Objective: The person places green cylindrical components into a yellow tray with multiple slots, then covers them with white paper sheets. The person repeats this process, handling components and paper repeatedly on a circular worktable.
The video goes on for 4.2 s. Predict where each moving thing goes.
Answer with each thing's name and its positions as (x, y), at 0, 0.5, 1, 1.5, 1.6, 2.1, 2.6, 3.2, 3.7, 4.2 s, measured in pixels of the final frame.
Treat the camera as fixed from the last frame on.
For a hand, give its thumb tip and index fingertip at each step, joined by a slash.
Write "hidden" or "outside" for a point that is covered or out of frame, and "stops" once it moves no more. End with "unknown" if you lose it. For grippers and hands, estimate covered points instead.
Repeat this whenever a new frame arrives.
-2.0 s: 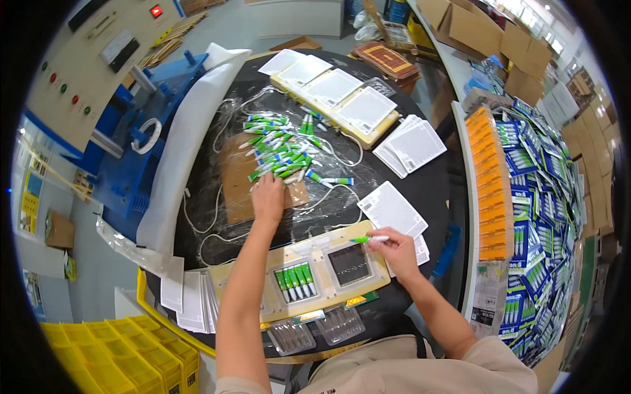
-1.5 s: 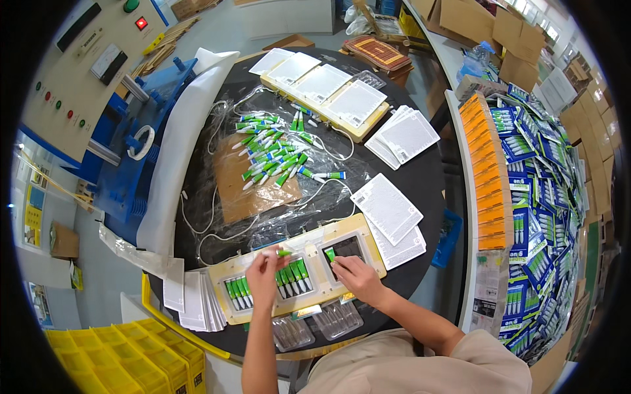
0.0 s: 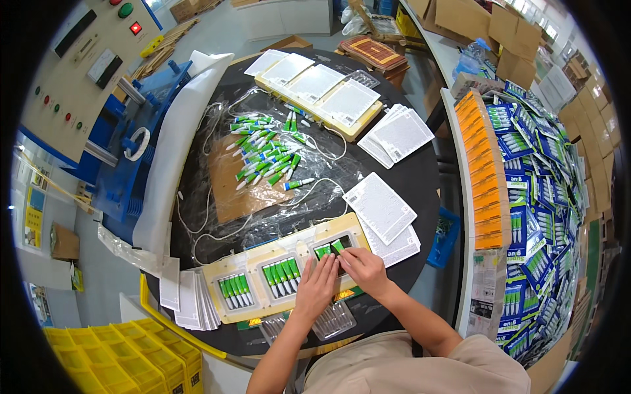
green glue tube: (299, 183) (299, 183) (299, 183) (304, 178) (318, 180) (345, 248) stops
green glue tube: hidden hidden hidden (267, 173) (266, 174) (273, 206) (355, 272) (349, 246) stops
left hand: (332, 277)/(335, 261) (340, 277)/(331, 260) (332, 282)/(328, 264) (277, 182)/(274, 176) (275, 183)/(272, 179) (273, 218)/(268, 215) (345, 288)/(341, 274) (352, 282)/(343, 255) unknown
right hand: (343, 259)/(343, 252) (344, 258)/(346, 251) (337, 266)/(338, 256) (307, 186)/(309, 181) (330, 193)/(329, 189) (356, 271)/(349, 262) (351, 275)/(349, 267) (349, 259)/(350, 250) (349, 259)/(351, 248) (404, 226)/(385, 209)

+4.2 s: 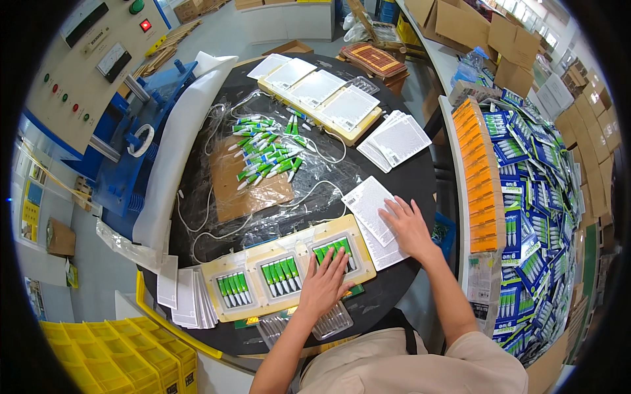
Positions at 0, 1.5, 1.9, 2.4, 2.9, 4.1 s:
white backing card: (376, 209) (340, 261) stops
white backing card: (385, 252) (380, 237) (359, 258) (269, 312) (266, 308) (257, 331)
white backing card: (185, 296) (187, 302) (166, 327) (211, 333) (199, 351) (289, 356)
left hand: (353, 283)/(346, 254) (213, 321)/(202, 305) (198, 326)/(190, 311) (270, 313)/(262, 298) (270, 316)/(260, 300) (302, 300)/(294, 276)
right hand: (400, 228)/(383, 212) (400, 246)/(393, 227) (398, 254)/(392, 233) (307, 296)/(299, 278) (296, 291)/(292, 269) (379, 206)/(384, 188)

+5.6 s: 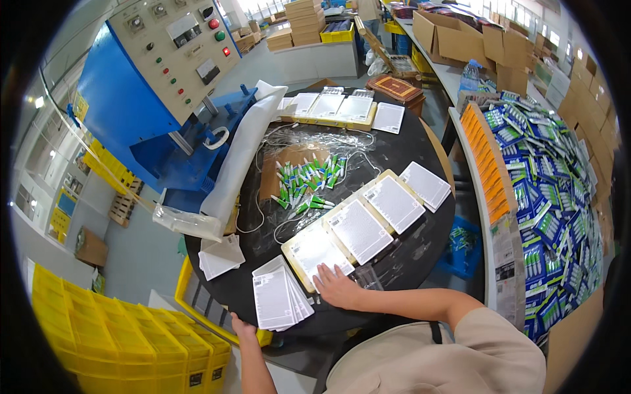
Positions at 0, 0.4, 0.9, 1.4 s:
white-backed glue blister pack: (320, 258) (339, 237) (331, 215) (374, 225)
white-backed glue blister pack: (360, 230) (360, 230) (328, 223) (365, 232)
white-backed glue blister pack: (393, 203) (393, 203) (393, 203) (360, 235)
left hand: (229, 311)/(241, 303) (232, 311)/(240, 302) (250, 322)/(263, 317) (260, 325)/(257, 321)
right hand: (325, 291)/(317, 276) (342, 261)/(331, 246) (350, 247)/(351, 237) (367, 266)/(374, 253)

